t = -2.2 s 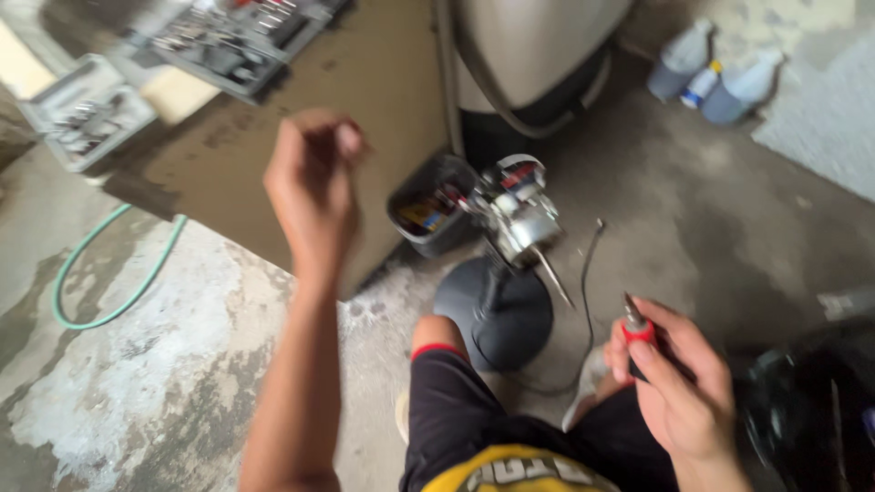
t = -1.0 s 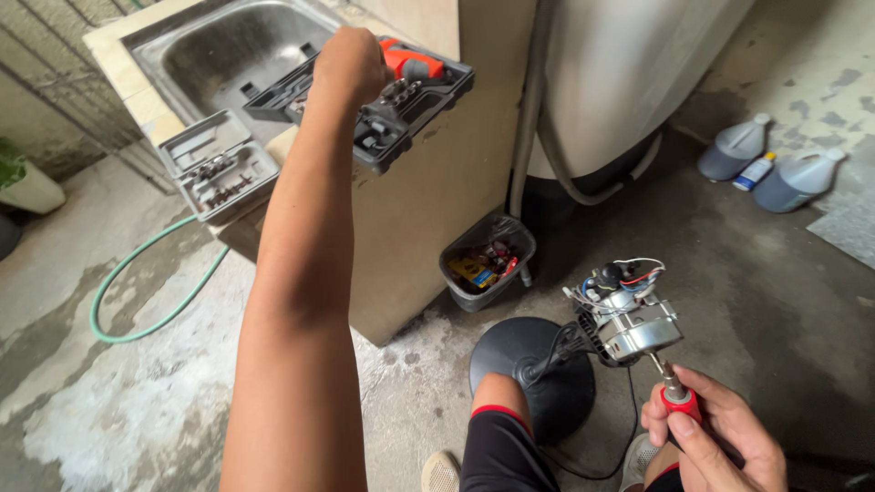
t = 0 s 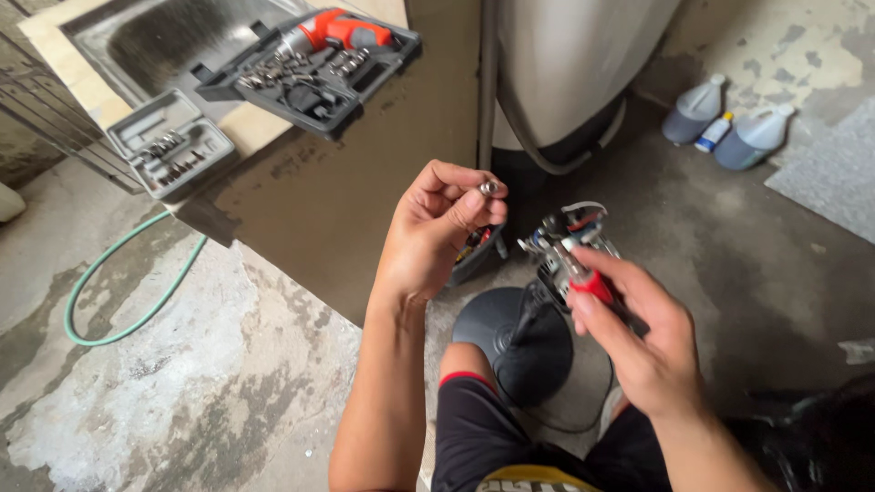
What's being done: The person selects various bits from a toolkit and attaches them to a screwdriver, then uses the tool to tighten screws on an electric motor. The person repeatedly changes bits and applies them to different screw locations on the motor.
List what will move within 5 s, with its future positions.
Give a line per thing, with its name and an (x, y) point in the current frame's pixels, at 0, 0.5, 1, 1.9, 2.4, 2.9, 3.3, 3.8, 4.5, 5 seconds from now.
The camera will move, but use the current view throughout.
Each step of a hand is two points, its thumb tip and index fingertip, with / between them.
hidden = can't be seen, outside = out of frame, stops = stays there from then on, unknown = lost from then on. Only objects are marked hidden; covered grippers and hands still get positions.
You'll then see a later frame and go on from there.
red and black stubby screwdriver: (591, 288) (651, 338) (660, 358) (679, 360) (652, 320) (662, 324) (664, 333) (669, 332) (675, 332) (563, 312)
stand fan with exposed motor: (571, 246) (571, 246) (571, 246) (571, 246) (588, 267) (581, 269) (582, 278) (586, 283) (585, 283) (559, 251)
small chrome socket: (488, 187) (578, 280) (659, 325) (653, 318) (631, 288) (617, 273) (620, 275) (622, 280) (638, 290) (474, 240)
short metal driver bit: (562, 254) hidden hidden hidden hidden hidden hidden hidden hidden (545, 290)
left hand: (475, 194)/(477, 183) (569, 274)/(574, 265) (670, 356)/(655, 289) (600, 307)/(579, 253) (596, 298)/(577, 256) (593, 301)/(570, 264) (587, 318)/(573, 269) (591, 325)/(576, 276) (593, 321)/(575, 268) (467, 223)/(465, 217)
right hand: (583, 302)/(577, 255) (624, 334)/(614, 291) (662, 371)/(662, 321) (674, 371)/(666, 331) (648, 311)/(632, 285) (665, 298)/(626, 277) (663, 309)/(655, 300) (645, 325)/(638, 287) (671, 328)/(652, 299) (573, 322)/(548, 286)

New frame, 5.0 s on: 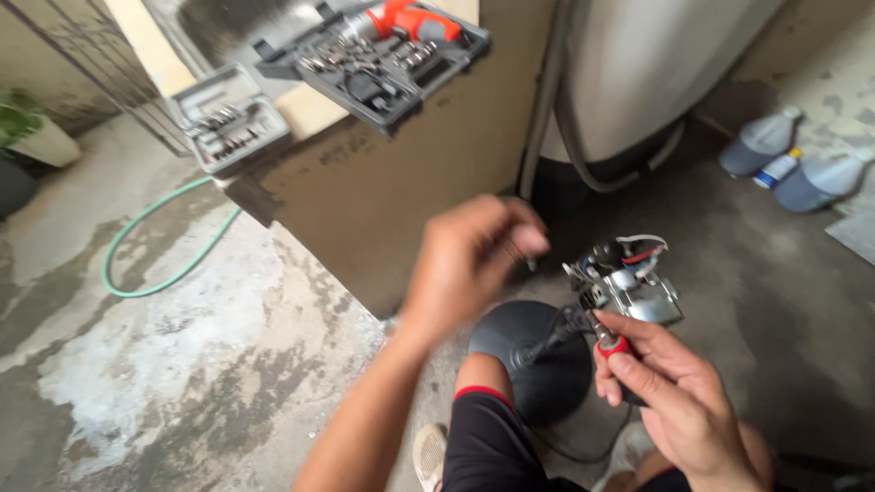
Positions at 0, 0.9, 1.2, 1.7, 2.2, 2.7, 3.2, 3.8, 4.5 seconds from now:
red and black stubby screwdriver: (615, 353) (591, 323) (579, 315) (524, 311) (560, 327) (604, 310) (699, 371) (749, 424) (774, 480)
small chrome socket: hidden hidden hidden hidden hidden (523, 290) (637, 377) (679, 379) (726, 423)
short metal driver bit: (597, 325) (577, 290) (565, 282) (509, 281) (548, 295) (607, 254) (707, 318) (739, 373) hidden
left hand: (528, 241)/(526, 236) (387, 50)/(390, 45) (300, 10)/(294, 7) (247, 58)/(241, 50) (331, 32)/(318, 26) (519, 303)/(512, 278) (635, 392)/(624, 364) (672, 391)/(683, 368) (714, 421)/(710, 401)
right hand: (626, 366)/(601, 321) (596, 336)/(582, 290) (585, 325)/(569, 281) (529, 320)/(513, 280) (562, 339)/(554, 295) (601, 316)/(611, 258) (671, 385)/(713, 324) (720, 427)/(747, 377) (739, 464)/(751, 433)

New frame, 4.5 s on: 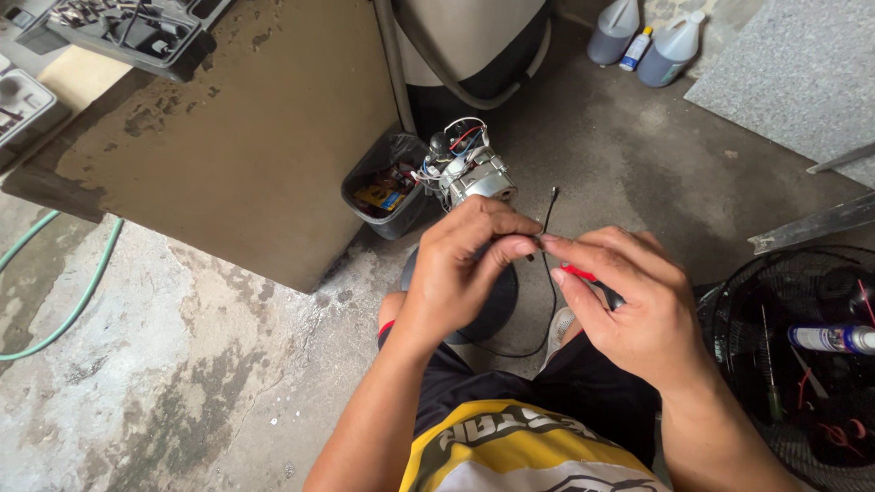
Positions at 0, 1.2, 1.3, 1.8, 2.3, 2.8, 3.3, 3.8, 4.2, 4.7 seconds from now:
red and black stubby screwdriver: (582, 276) (563, 221) (556, 215) (567, 225) (553, 221) (575, 237) (560, 252) (602, 253) (606, 265) (595, 265)
stand fan with exposed motor: (468, 172) (481, 180) (487, 181) (484, 186) (488, 188) (490, 191) (477, 173) stops
small chrome socket: (536, 242) (531, 185) (523, 179) (521, 182) (527, 184) (536, 192) (531, 214) (534, 225) (540, 234) (521, 228)
left hand: (526, 244)/(522, 229) (471, 200)/(449, 169) (480, 198)/(462, 171) (483, 212)/(472, 194) (493, 220)/(479, 198) (492, 221)/(478, 200) (532, 231)/(527, 207) (534, 234)/(529, 214) (537, 242)/(542, 228) (509, 228)/(519, 216)
right hand: (561, 277)/(556, 243) (558, 237)/(544, 194) (552, 224)/(535, 184) (577, 203)/(537, 189) (561, 224)/(553, 180) (576, 230)/(551, 198) (576, 268)/(553, 226) (588, 263)/(578, 225) (593, 272)/(579, 233) (589, 278)/(577, 237)

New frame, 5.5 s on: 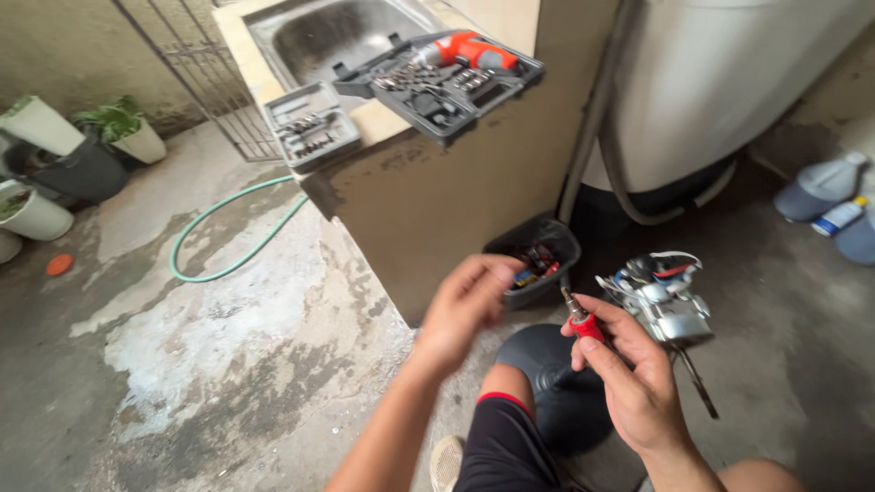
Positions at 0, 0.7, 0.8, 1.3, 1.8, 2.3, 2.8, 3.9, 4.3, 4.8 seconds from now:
red and black stubby screwdriver: (585, 327) (536, 332) (538, 329) (545, 346) (550, 352) (545, 350) (544, 341) (541, 344) (538, 350) (506, 252)
short metal driver bit: (567, 297) (521, 309) (521, 310) (524, 317) (537, 321) (523, 318) (509, 295) hidden hidden (476, 235)
left hand: (502, 275)/(514, 270) (489, 288)/(496, 290) (491, 291)/(497, 295) (513, 305)/(519, 307) (526, 315)/(535, 312) (509, 309)/(519, 302) (502, 299)/(508, 294) (323, 134)/(329, 127) (319, 123)/(316, 126) (464, 232)/(461, 221)
right hand: (587, 344)/(576, 303) (534, 346)/(523, 300) (534, 343)/(527, 296) (540, 360)/(534, 316) (560, 359)/(535, 324) (556, 362)/(534, 323) (552, 353)/(535, 312) (544, 353)/(525, 326) (541, 358)/(520, 331) (495, 251)/(484, 243)

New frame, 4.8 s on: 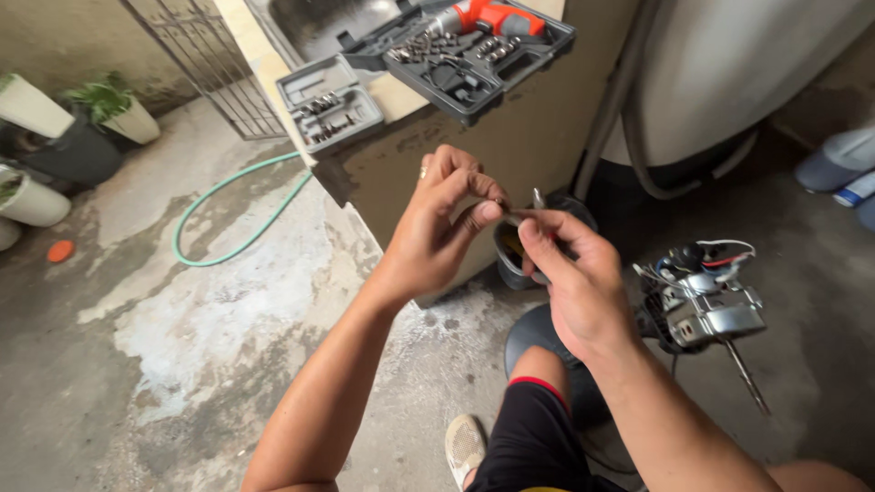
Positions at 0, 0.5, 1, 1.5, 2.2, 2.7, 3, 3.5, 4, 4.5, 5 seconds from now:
red and black stubby screwdriver: (541, 232) (566, 220) (579, 229) (584, 235) (620, 281) (776, 410) (808, 455) (827, 477) (835, 476) (818, 470) (810, 466)
small chrome socket: hidden hidden hidden hidden hidden hidden hidden hidden hidden (755, 386) (792, 419)
short metal driver bit: (510, 215) (519, 223) (536, 234) (542, 240) (581, 282) (717, 353) (775, 411) (799, 431) (814, 422) (780, 414) hidden
left hand: (500, 212)/(496, 200) (405, 137)/(403, 128) (352, 86)/(355, 74) (348, 87)/(331, 84) (576, 273)/(587, 263) (706, 353)/(713, 345) (773, 405)/(774, 397) (789, 418)/(790, 414) (810, 432)/(837, 408) (747, 371)/(759, 357) (783, 409)/(797, 403)
right hand: (530, 232)/(516, 223) (538, 237)/(530, 227) (552, 249)/(546, 238) (558, 254)/(550, 243) (600, 301)/(593, 288) (779, 428)/(806, 379) (803, 463)/(806, 430) (853, 484)/(829, 454) (862, 480)/(840, 449) (806, 479)/(801, 431) (809, 476)/(802, 437)

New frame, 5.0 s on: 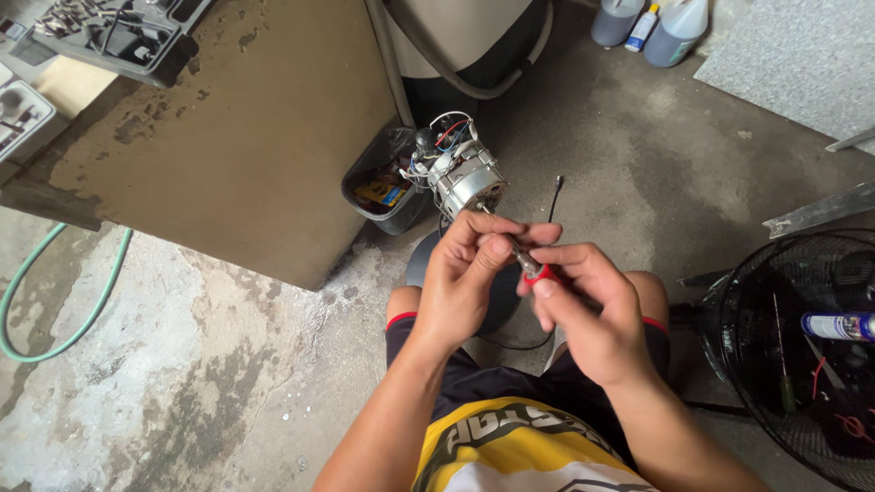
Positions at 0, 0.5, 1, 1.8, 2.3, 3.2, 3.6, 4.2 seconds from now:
red and black stubby screwdriver: (541, 276) (565, 263) (557, 217) (570, 227) (573, 228) (600, 244) (624, 283) (615, 309)
stand fan with exposed motor: (459, 172) (459, 172) (472, 177) (482, 195) (483, 199) (487, 217) (505, 243) (511, 257)
small chrome socket: (513, 245) (533, 218) (513, 184) (524, 186) (530, 188) (553, 201) (592, 238) (581, 253)
left hand: (501, 239)/(515, 230) (483, 229)/(468, 191) (488, 208)/(411, 125) (493, 224)/(421, 141) (488, 228)/(415, 144) (488, 245)/(415, 160) (506, 273)/(433, 186) (507, 294)/(440, 204)
right hand: (542, 284)/(533, 256) (573, 267)/(565, 241) (556, 217)/(555, 204) (585, 217)/(558, 217) (564, 246)/(576, 215) (595, 268)/(600, 230) (618, 304)/(632, 268) (640, 302)/(617, 301)

